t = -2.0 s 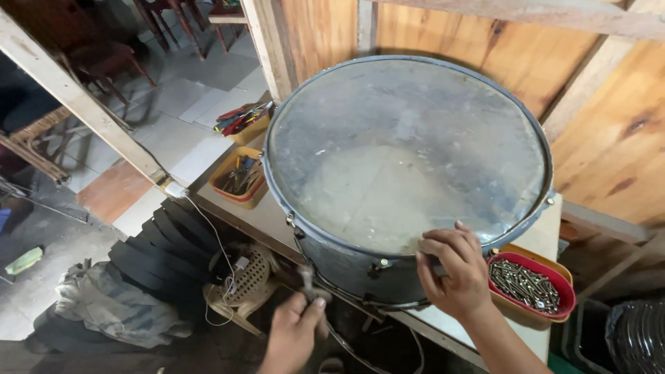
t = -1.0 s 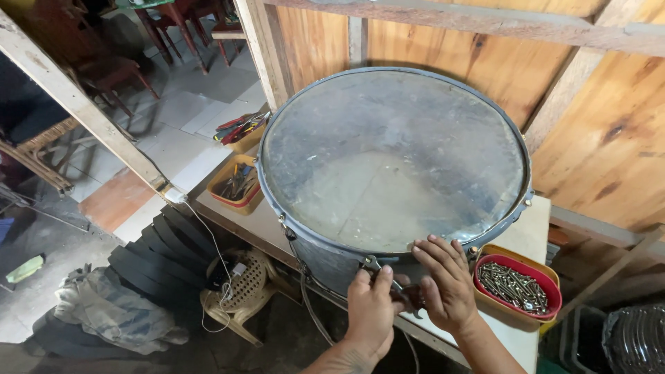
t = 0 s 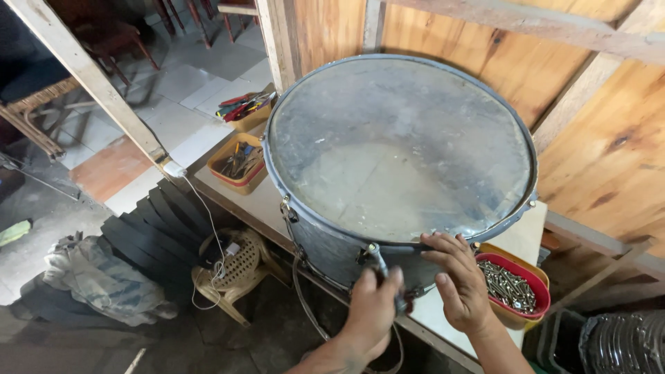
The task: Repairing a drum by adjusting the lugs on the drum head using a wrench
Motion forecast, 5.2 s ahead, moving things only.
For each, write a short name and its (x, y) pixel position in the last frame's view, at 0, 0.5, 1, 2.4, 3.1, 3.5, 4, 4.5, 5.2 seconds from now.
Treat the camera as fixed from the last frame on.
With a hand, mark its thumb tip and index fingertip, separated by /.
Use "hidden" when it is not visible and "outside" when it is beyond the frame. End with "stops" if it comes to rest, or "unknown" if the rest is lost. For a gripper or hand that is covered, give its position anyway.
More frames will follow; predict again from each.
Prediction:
small steel wrench: (389, 277) (306, 217) (284, 198) (262, 181) (262, 188) (263, 192) stops
left hand: (390, 267)/(392, 273) (334, 226)/(313, 212) (281, 200)/(269, 206) (296, 186)/(254, 182) (289, 210)/(288, 180) stops
right hand: (440, 274)/(422, 257) (439, 270)/(422, 263) (434, 266)/(423, 264) (415, 248)/(416, 248) (409, 250)/(423, 240) (380, 252)/(407, 233) (379, 253)/(406, 232) (372, 251)/(386, 226) (376, 253)/(394, 229)

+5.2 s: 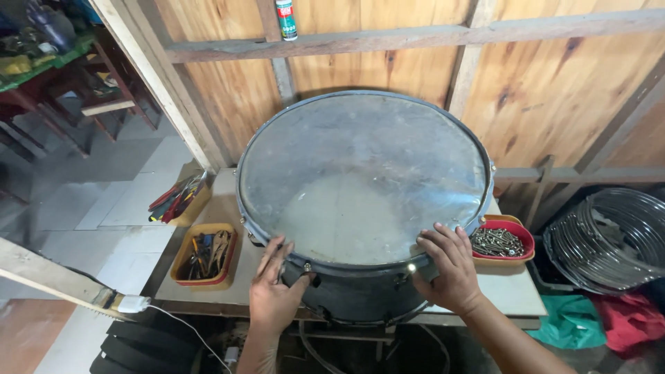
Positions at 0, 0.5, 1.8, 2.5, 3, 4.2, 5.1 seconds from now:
small steel wrench: (281, 274) (284, 274) (441, 287) (436, 264) (432, 302) (391, 285) (439, 296)
left hand: (309, 275)/(293, 245) (306, 272)/(290, 246) (425, 274)/(433, 280) (422, 263)/(428, 264) (420, 280)/(426, 296) (406, 275)/(396, 278) (423, 277)/(424, 288)
right hand: (413, 271)/(418, 241) (424, 272)/(426, 244) (419, 215)/(416, 192) (420, 213)/(417, 195) (421, 213)/(417, 196) (422, 213)/(416, 197) (419, 219)/(411, 201)

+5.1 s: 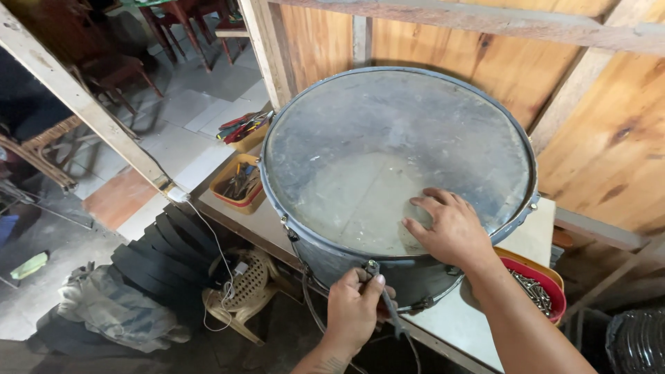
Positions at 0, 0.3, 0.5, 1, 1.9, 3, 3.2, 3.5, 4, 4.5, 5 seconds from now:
small steel wrench: (388, 301) (400, 292) (395, 295) (362, 295) hidden (346, 258) (348, 256) (350, 254) (349, 256) (348, 257) (342, 256)
left hand: (381, 277)/(378, 287) (383, 271)/(384, 277) (381, 274)/(383, 280) (368, 281)/(364, 286) (368, 262)/(350, 250) (337, 264)/(343, 254) (339, 261)/(344, 252) (339, 265)/(343, 254) (329, 259)/(347, 253) (319, 262)/(340, 263) (336, 260)/(337, 253)

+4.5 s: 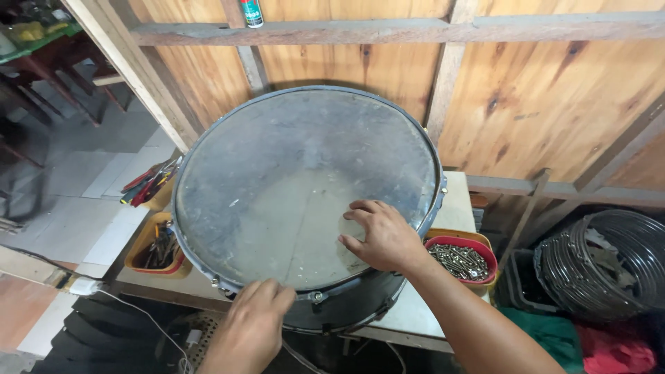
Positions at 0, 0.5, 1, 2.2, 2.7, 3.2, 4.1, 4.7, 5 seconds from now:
small steel wrench: (298, 297) (290, 301) (295, 300) (178, 258) (175, 262) (178, 260) (268, 234) stops
left hand: (269, 315)/(291, 306) (284, 308)/(283, 300) (273, 312)/(282, 308) (199, 254)/(198, 263) (198, 251)/(195, 261) (198, 252)/(196, 263) (278, 237)/(266, 235) (277, 239)/(265, 245) (278, 238)/(266, 245)

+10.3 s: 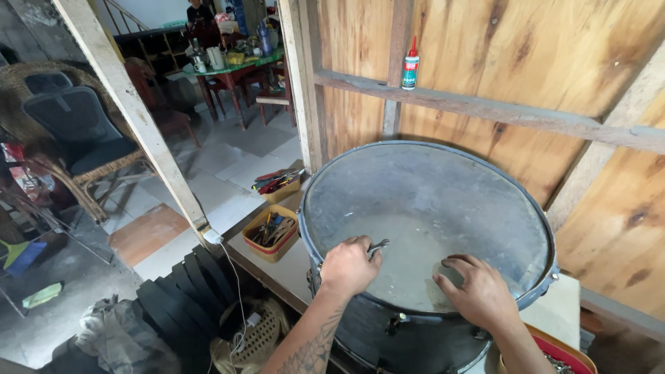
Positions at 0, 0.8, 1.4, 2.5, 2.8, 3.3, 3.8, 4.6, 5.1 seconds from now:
small steel wrench: (372, 248) (371, 246) (372, 246) (371, 246) (371, 246) (371, 247) (372, 247) (327, 246) (301, 246)
left hand: (379, 253)/(365, 256) (378, 252)/(365, 256) (377, 252)/(365, 255) (377, 252)/(364, 255) (377, 251)/(364, 255) (377, 251)/(365, 255) (377, 251)/(365, 255) (326, 235)/(314, 235) (319, 238)/(309, 249)
right hand: (436, 275)/(444, 264) (436, 274)/(444, 264) (437, 274)/(444, 264) (436, 274)/(444, 263) (437, 274)/(444, 264) (437, 274)/(444, 263) (437, 274)/(444, 264) (453, 280)/(453, 283) (436, 331)/(457, 295)

